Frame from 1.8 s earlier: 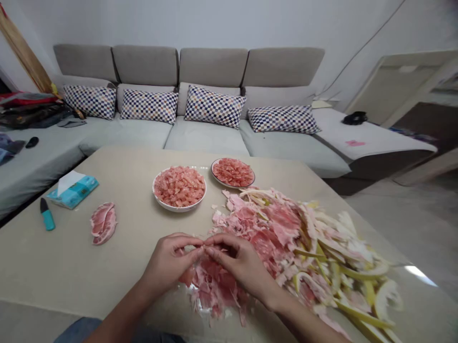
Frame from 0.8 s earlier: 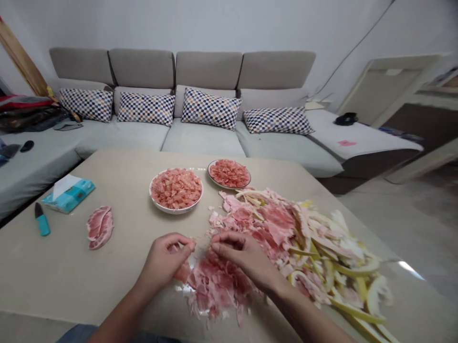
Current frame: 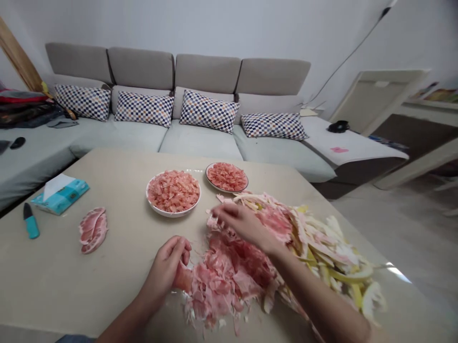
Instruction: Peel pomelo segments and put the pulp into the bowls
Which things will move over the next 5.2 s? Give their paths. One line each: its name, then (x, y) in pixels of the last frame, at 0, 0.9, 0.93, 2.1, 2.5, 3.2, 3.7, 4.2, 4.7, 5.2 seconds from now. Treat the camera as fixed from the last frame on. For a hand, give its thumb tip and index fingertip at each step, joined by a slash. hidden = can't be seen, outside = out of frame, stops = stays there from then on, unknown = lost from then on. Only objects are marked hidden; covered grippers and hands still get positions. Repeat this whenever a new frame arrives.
pink pomelo segment: (182, 278) (193, 262) (193, 262) (201, 277) (198, 273) (200, 279) (195, 270) (193, 261) (196, 261) (193, 267)
left hand: (185, 237)/(189, 252) (205, 268)/(197, 260) (205, 269)/(197, 260) (211, 290)/(207, 268) (200, 274)/(195, 264) (204, 283)/(202, 275) (193, 272)/(188, 265) (199, 259)/(195, 252) (206, 270)/(201, 261) (208, 276)/(204, 271)
right hand: (215, 210)/(212, 217) (206, 266)/(208, 251) (207, 265)/(207, 251) (222, 289)/(214, 291) (223, 269)/(216, 268) (210, 280)/(207, 285) (234, 258)/(231, 266) (225, 266)/(220, 257) (219, 271)/(212, 246) (206, 268)/(204, 269)

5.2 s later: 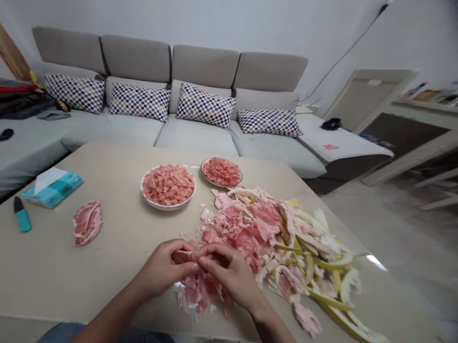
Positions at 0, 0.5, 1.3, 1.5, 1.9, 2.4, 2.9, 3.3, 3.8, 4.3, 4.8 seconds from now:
left hand: (201, 265)/(197, 261) (197, 261)/(192, 257) (194, 254)/(195, 258) (195, 256)/(196, 261) (194, 253)/(194, 261) (192, 251)/(194, 257) (199, 262)/(199, 268) (200, 265)/(198, 262) (198, 259)/(201, 255) (202, 262)/(203, 260) (201, 266)/(204, 259)
right hand: (199, 257)/(197, 258) (213, 245)/(207, 247) (199, 259)/(196, 259) (199, 259)/(197, 261) (201, 261)/(197, 260) (201, 268)/(195, 256) (204, 268)/(199, 254) (204, 261)/(200, 259) (210, 258)/(203, 255) (208, 266)/(201, 261) (211, 276)/(196, 268)

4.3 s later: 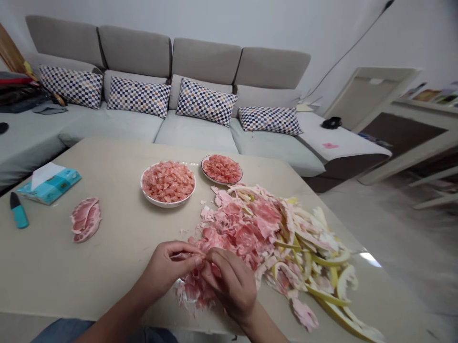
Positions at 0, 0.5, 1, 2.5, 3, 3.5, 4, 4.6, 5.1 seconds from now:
pink pomelo segment: (193, 256) (193, 258) (200, 260) (193, 254) (190, 236) (209, 231) (225, 227) (202, 248) (201, 250)
left hand: (202, 260)/(203, 257) (202, 263)/(204, 256) (199, 266)/(205, 260) (199, 255)/(197, 251) (200, 232)/(196, 233) (234, 163)/(231, 159) (229, 222)/(227, 228) (212, 252)/(208, 251) (212, 248)/(212, 249)
right hand: (208, 264)/(202, 258) (212, 273)/(197, 265) (206, 262)/(201, 264) (211, 258)/(208, 263) (224, 237)/(223, 245) (246, 228)/(245, 233) (234, 241)/(232, 244) (211, 248)/(208, 250) (214, 249)/(210, 249)

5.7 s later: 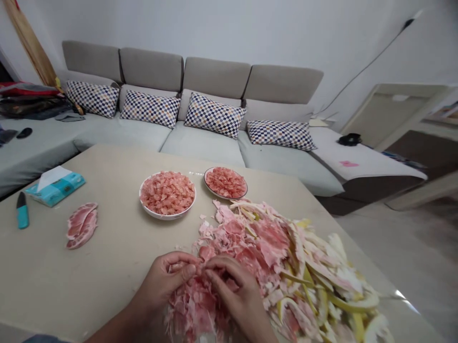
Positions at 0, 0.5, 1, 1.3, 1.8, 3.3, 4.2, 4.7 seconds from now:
white bowl of pomelo pulp: (167, 194) (167, 194) (167, 194) (156, 178) (150, 170) stops
dark-rimmed dish of pomelo pulp: (225, 183) (225, 183) (218, 186) (214, 188) (189, 206) stops
pink pomelo segment: (190, 269) (179, 255) (181, 222) (158, 210) hidden (177, 247) (174, 243) (177, 246)
left hand: (198, 268)/(199, 264) (193, 249)/(195, 250) (195, 217)/(195, 217) (165, 195)/(168, 195) (175, 200)/(174, 195) (182, 237)/(182, 218) (174, 236)/(174, 226) (177, 238)/(178, 233)
right hand: (207, 271)/(204, 274) (208, 215)/(205, 208) unknown

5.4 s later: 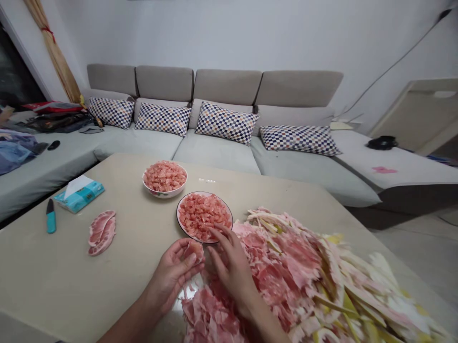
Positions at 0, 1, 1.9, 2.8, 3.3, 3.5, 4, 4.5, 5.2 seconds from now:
pink pomelo segment: (193, 252) (203, 263) (195, 253) (201, 260) (203, 259) (202, 259) (181, 243) (183, 262) (185, 261)
left hand: (198, 254)/(195, 245) (202, 261)/(204, 248) (197, 258)/(198, 239) (205, 268)/(204, 246) (207, 265)/(214, 256) (201, 255)/(213, 254) (176, 235)/(185, 234) (204, 261)/(198, 257) (201, 257)/(200, 253)
right hand: (214, 246)/(208, 231) (208, 264)/(205, 267) (209, 261)/(202, 260) (207, 266)/(205, 267) (206, 257)/(204, 267) (208, 255)/(206, 266) (218, 249)/(220, 263) (207, 266)/(201, 265) (208, 265)/(205, 267)

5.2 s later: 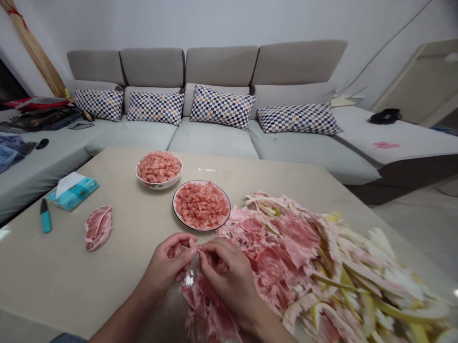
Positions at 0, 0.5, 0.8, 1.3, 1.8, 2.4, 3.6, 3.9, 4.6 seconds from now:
pink pomelo segment: (180, 251) (179, 251) (174, 250) (166, 250) (169, 253) (170, 216) (173, 255) (173, 258) (175, 263)
left hand: (196, 246)/(197, 242) (195, 247)/(198, 241) (194, 243)/(195, 240) (183, 234)/(183, 232) (181, 231)/(184, 227) (186, 210)/(183, 203) (190, 249)/(188, 253) (190, 252)/(186, 256) (188, 264)/(189, 265)
right hand: (205, 253)/(201, 255) (199, 249)/(196, 244) (203, 251)/(199, 250) (202, 250)/(202, 259) (203, 243)/(200, 240) (204, 241)/(198, 238) (193, 252)/(187, 250) (193, 250)/(188, 254) (195, 264)/(190, 265)

